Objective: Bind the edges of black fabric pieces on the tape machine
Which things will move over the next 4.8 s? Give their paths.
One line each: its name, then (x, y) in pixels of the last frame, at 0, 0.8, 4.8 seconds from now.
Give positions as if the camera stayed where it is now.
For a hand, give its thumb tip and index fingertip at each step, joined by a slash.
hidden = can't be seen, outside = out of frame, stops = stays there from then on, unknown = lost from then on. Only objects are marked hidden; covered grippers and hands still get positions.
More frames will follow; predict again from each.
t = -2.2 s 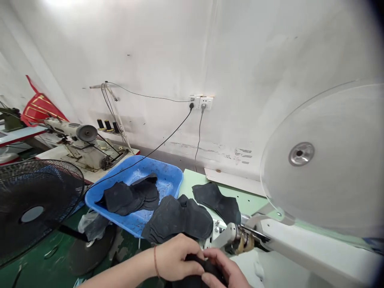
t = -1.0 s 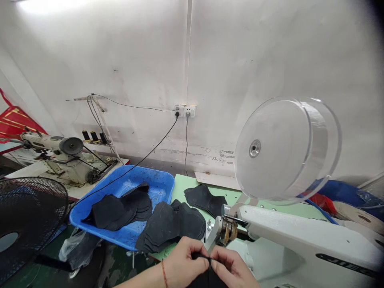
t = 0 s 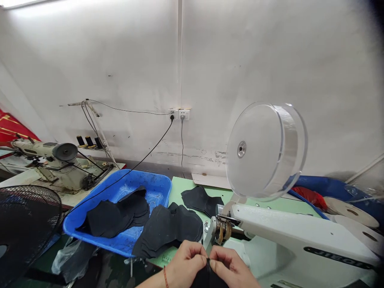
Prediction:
black fabric piece: (207, 277) (224, 254) (202, 190)
left hand: (206, 260)/(202, 268) (217, 226)/(207, 236) (189, 195)/(187, 192)
right hand: (208, 259)/(218, 270) (248, 247)/(246, 250) unknown

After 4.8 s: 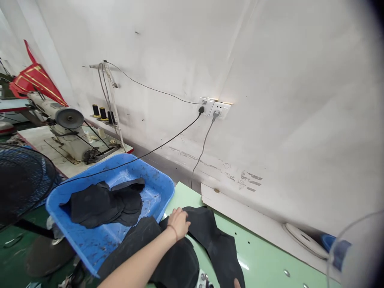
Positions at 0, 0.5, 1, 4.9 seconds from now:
black fabric piece: (214, 238) (211, 262) stops
black fabric piece: (157, 254) (158, 264) outside (131, 278)
left hand: (192, 225)/(190, 218) (156, 261)/(165, 247) outside outside

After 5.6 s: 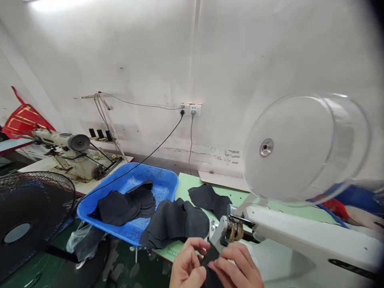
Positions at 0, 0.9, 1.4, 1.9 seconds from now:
black fabric piece: (211, 268) (232, 283) (232, 266) (240, 282)
left hand: (204, 269)/(195, 273) (222, 280)/(214, 273) outside/(227, 287) (228, 269)/(234, 271)

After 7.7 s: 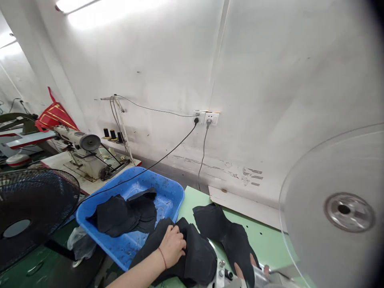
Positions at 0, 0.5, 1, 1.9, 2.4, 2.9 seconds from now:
black fabric piece: (183, 250) outside outside outside outside outside
left hand: (187, 257)/(186, 252) outside outside outside outside outside

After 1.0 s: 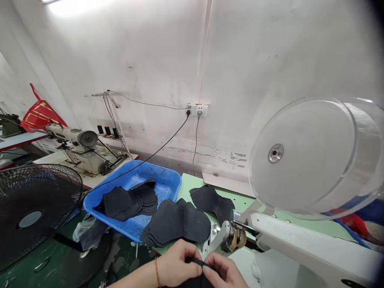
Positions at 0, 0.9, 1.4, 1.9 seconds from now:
black fabric piece: (198, 275) (205, 284) (221, 271) (237, 262)
left hand: (200, 272)/(199, 272) (212, 274)/(207, 276) (217, 255)/(213, 261) (234, 227)/(222, 236)
right hand: (203, 263)/(209, 275) (209, 274)/(217, 279) unknown

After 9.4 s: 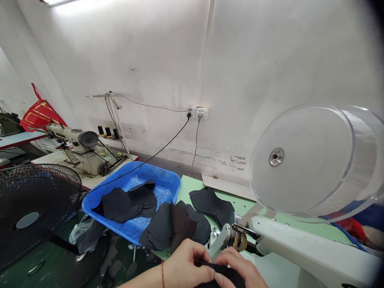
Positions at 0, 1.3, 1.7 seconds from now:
black fabric piece: (216, 276) (236, 279) (242, 268)
left hand: (213, 276)/(209, 270) (223, 260)/(223, 264) (234, 238)/(222, 242)

